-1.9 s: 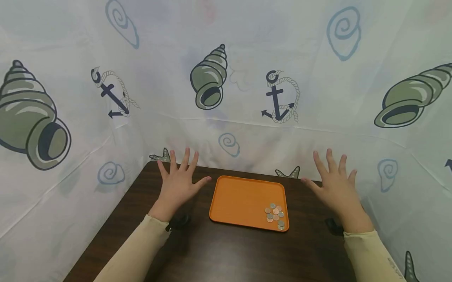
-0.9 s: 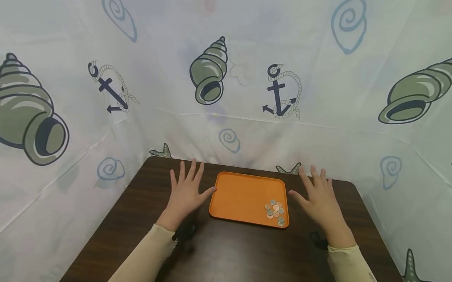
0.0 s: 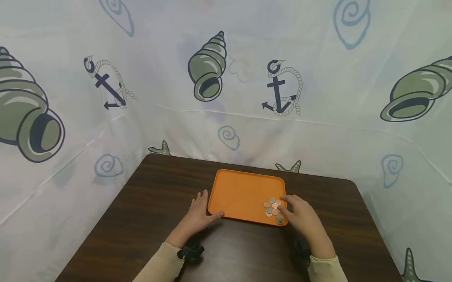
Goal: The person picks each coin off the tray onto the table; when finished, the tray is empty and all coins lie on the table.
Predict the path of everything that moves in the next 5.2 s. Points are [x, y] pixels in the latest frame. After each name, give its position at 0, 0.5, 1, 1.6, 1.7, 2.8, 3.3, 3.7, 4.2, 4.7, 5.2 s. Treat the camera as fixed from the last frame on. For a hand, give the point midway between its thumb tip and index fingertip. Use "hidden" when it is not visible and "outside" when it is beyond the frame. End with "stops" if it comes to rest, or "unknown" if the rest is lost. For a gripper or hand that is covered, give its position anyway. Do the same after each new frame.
copper coin: [275, 211] hidden hidden hidden hidden [275, 204] [306, 192] [306, 201] [304, 204] stops
right hand: [273, 203] [269, 208] [269, 212] [266, 213] [265, 212] [269, 204] [300, 194] [301, 199] [298, 203] stops

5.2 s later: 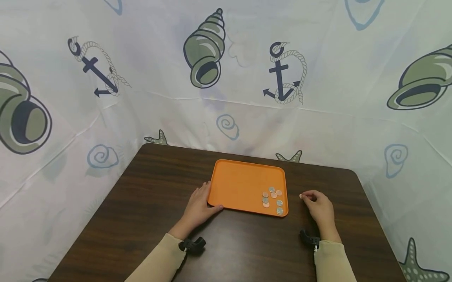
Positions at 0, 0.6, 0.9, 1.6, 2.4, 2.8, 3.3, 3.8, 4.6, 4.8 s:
silver coin: [280, 208] [280, 208] [280, 208] [280, 208] [288, 196] [293, 190] [316, 188] [312, 195] stops
right hand: [296, 195] [296, 188] [284, 190] [272, 208] [271, 206] [288, 192] [309, 189] [306, 195] stops

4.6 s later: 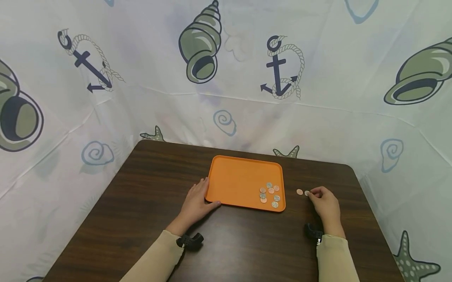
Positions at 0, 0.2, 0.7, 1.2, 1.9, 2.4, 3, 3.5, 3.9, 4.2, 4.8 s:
copper coin: [271, 190] [271, 190] [271, 190] [271, 190] [271, 190] [269, 193] [273, 188] [310, 184] [323, 191] [318, 195] [315, 195]
right hand: [303, 193] [303, 193] [304, 192] [298, 186] [265, 192] [262, 194] [267, 189] [305, 184] [317, 191] [312, 194] [312, 196]

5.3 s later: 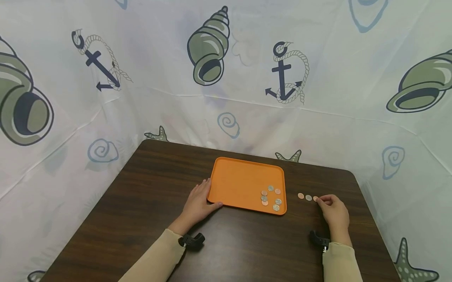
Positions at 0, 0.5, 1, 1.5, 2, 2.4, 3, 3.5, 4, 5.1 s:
silver coin: [278, 201] [278, 201] [278, 201] [278, 201] [278, 201] [278, 202] [278, 202] [279, 197] [307, 188] [326, 200]
right hand: [313, 199] [313, 199] [314, 193] [288, 187] [273, 197] [272, 203] [271, 202] [274, 197] [301, 186] [320, 198]

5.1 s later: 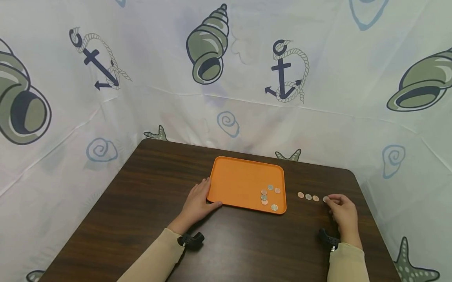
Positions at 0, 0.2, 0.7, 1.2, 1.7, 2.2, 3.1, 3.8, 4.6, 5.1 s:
silver coin: [270, 187] [270, 187] [270, 187] [270, 187] [270, 187] [270, 187] [272, 187] [302, 188] [332, 199] [329, 201]
right hand: [319, 198] [319, 198] [318, 198] [319, 198] [314, 186] [275, 182] [266, 186] [297, 188] [327, 200] [327, 201]

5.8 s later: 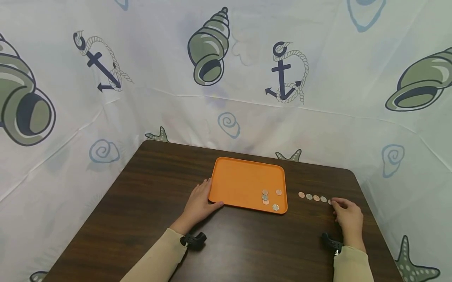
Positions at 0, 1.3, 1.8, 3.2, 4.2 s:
silver coin: [275, 207] [275, 207] [275, 207] hidden [303, 203]
right hand: [326, 201] [294, 185] [269, 200] [271, 203] [300, 204]

